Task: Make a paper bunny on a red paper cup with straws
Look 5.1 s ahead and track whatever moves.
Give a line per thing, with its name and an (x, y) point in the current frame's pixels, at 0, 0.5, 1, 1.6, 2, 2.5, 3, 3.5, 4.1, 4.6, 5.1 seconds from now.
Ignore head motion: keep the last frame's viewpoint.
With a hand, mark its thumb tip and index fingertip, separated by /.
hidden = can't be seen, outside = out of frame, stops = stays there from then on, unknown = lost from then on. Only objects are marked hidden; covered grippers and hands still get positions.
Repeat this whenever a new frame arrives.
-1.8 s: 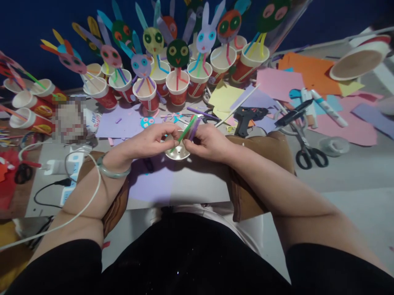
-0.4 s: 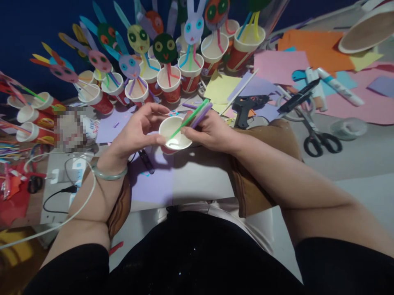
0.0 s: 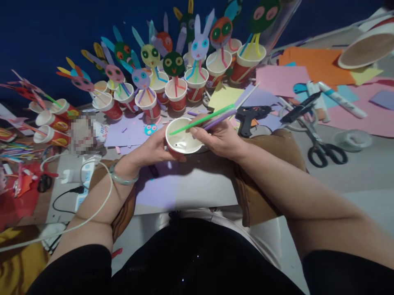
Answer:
red paper cup: (184, 138) (184, 139) (180, 138) (182, 141) (182, 141) (183, 143) (185, 132) (187, 136) (185, 131) stops
green straw: (202, 120) (204, 127) (202, 133) (200, 134) (198, 138) (196, 135) (198, 124) (197, 129) (199, 122) stops
purple straw: (219, 119) (218, 128) (223, 132) (219, 134) (215, 139) (213, 134) (213, 124) (209, 128) (216, 121) (214, 121) (218, 121)
left hand: (189, 161)/(190, 124) (189, 158)/(185, 123) (192, 151)/(182, 127) (193, 156)/(186, 125) (195, 152)/(186, 127) (192, 152)/(190, 125) (183, 141)/(183, 131) (185, 143)/(183, 138) (181, 132)/(174, 130) (182, 132)/(175, 130) (180, 128)/(173, 130)
right hand: (189, 129)/(186, 131) (190, 132)/(190, 136) (192, 139)/(180, 137) (189, 143)/(177, 141) (187, 146)/(181, 146) (183, 142)/(183, 147) (185, 128)/(186, 135) (183, 133)/(183, 138) (186, 124)/(189, 132) (186, 123)/(189, 131) (188, 120)/(190, 130)

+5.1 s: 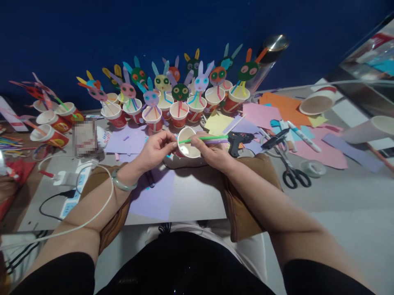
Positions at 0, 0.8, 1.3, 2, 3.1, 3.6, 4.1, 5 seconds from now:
red paper cup: (188, 144) (187, 145) (185, 146) (184, 143) (183, 144) (183, 142) (182, 158) (177, 160)
green straw: (200, 140) (195, 139) (196, 136) (180, 126) (182, 125) (183, 132) (178, 139) (167, 151)
purple straw: (215, 142) (215, 137) (207, 136) (194, 121) (194, 122) (194, 136) (186, 137) (180, 147)
left hand: (184, 143)/(176, 144) (183, 145)/(177, 142) (180, 145)/(175, 144) (173, 144)/(169, 141) (175, 142)/(170, 138) (171, 143)/(170, 139) unknown
right hand: (192, 138)/(191, 146) (193, 136)/(187, 143) (188, 142)/(184, 145) (196, 135)/(200, 133) (197, 142)/(199, 140) (194, 145)/(197, 143) (182, 151)/(201, 151) (181, 166)/(197, 162)

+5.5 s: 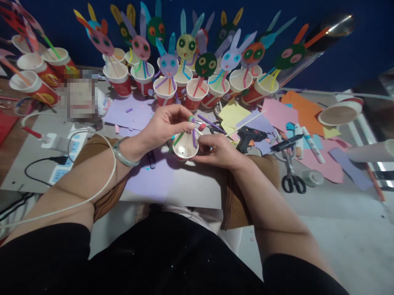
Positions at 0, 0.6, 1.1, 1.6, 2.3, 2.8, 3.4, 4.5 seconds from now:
red paper cup: (185, 146) (189, 152) (194, 153) (193, 156) (192, 152) (192, 150) (190, 148) (198, 142)
green straw: (178, 138) (183, 144) (187, 147) (186, 149) (186, 144) (185, 145) (184, 143) (189, 134)
left hand: (200, 127)/(190, 121) (202, 138)/(193, 127) (202, 128)/(200, 123) (202, 128)/(199, 125) (204, 126)/(198, 125) (202, 126)/(197, 125) (202, 129)/(202, 125) (194, 141)/(198, 130)
right hand: (188, 160)/(207, 154) (193, 143)/(195, 140) (196, 136)/(201, 143) (194, 137)/(202, 146) (194, 135)/(202, 144) (193, 135)/(202, 144) (191, 136)/(200, 143) (186, 153)/(189, 123)

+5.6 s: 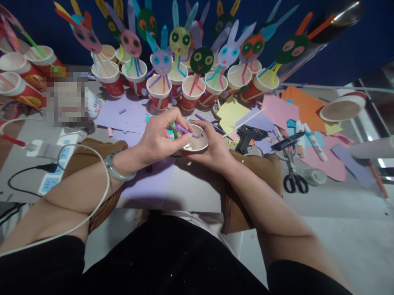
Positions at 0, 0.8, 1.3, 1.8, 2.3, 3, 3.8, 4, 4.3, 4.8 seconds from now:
red paper cup: (195, 140) (196, 138) (196, 139) (193, 139) (183, 146) (184, 144) (187, 146) stops
green straw: (175, 132) (168, 130) (170, 127) (172, 128) (174, 130) (176, 136) (181, 137) (181, 137) (181, 136) (178, 138)
purple straw: (183, 130) (181, 128) (183, 128) (184, 127) (183, 132) (183, 140) (187, 141) stops
left hand: (191, 135)/(188, 131) (191, 130)/(188, 121) (193, 131)/(188, 128) (193, 131)/(189, 126) (188, 137)/(186, 132) (183, 142)/(184, 145) (184, 142)/(184, 144) (183, 142)/(183, 142) (182, 142)/(182, 143) (183, 141)/(186, 140)
right hand: (181, 154)/(189, 123) (183, 152)/(191, 123) (181, 155)/(190, 123) (182, 153)/(189, 123) (194, 142)/(191, 145) (196, 143)/(192, 145) (185, 157)/(189, 144) (184, 157)/(189, 143) (184, 158)/(188, 141) (182, 156)/(183, 135)

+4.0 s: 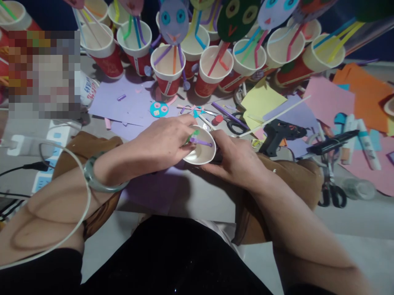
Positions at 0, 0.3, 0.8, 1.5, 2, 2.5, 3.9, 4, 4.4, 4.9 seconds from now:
red paper cup: (201, 147) (200, 146) (203, 148) (206, 149) (221, 145) (238, 140) (218, 135) stops
green straw: (193, 136) (194, 134) (190, 137) (191, 150) (216, 151) (252, 153) (218, 147) (219, 150) (217, 148) (219, 151)
purple straw: (201, 143) (200, 141) (204, 141) (203, 154) (236, 164) (286, 178) (244, 167) (241, 172) (240, 168) (241, 173)
left hand: (197, 143)/(196, 143) (195, 143)/(195, 143) (197, 142)/(200, 140) (211, 150)/(217, 141) (181, 78)/(193, 75) (211, 112)/(218, 118) (209, 107)/(214, 110) (210, 111)/(211, 114) (212, 118)/(210, 121) (215, 117)/(213, 119)
right hand: (196, 161)/(203, 143) (196, 161)/(201, 140) (194, 159)/(196, 133) (197, 153)/(207, 126) unknown

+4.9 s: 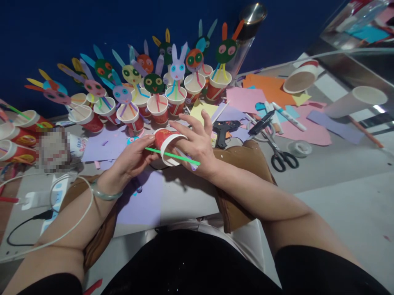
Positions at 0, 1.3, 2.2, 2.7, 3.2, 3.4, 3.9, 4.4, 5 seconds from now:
red paper cup: (168, 147) (166, 146) (172, 140) (174, 136) (179, 138) (180, 138) (176, 139) (165, 132) (169, 133)
green straw: (173, 156) (170, 156) (182, 140) (183, 128) (187, 128) (188, 128) (180, 124) (164, 114) (164, 115)
purple straw: (193, 166) (190, 165) (204, 144) (204, 130) (204, 127) (205, 128) (200, 127) (191, 116) (191, 113)
left hand: (160, 136)/(162, 137) (156, 135)/(159, 137) (160, 138)/(161, 137) (150, 135)/(159, 140) (154, 143)/(157, 142) (152, 143)/(157, 144) (152, 144)/(152, 144) (159, 138)/(157, 140) (163, 142)/(163, 143)

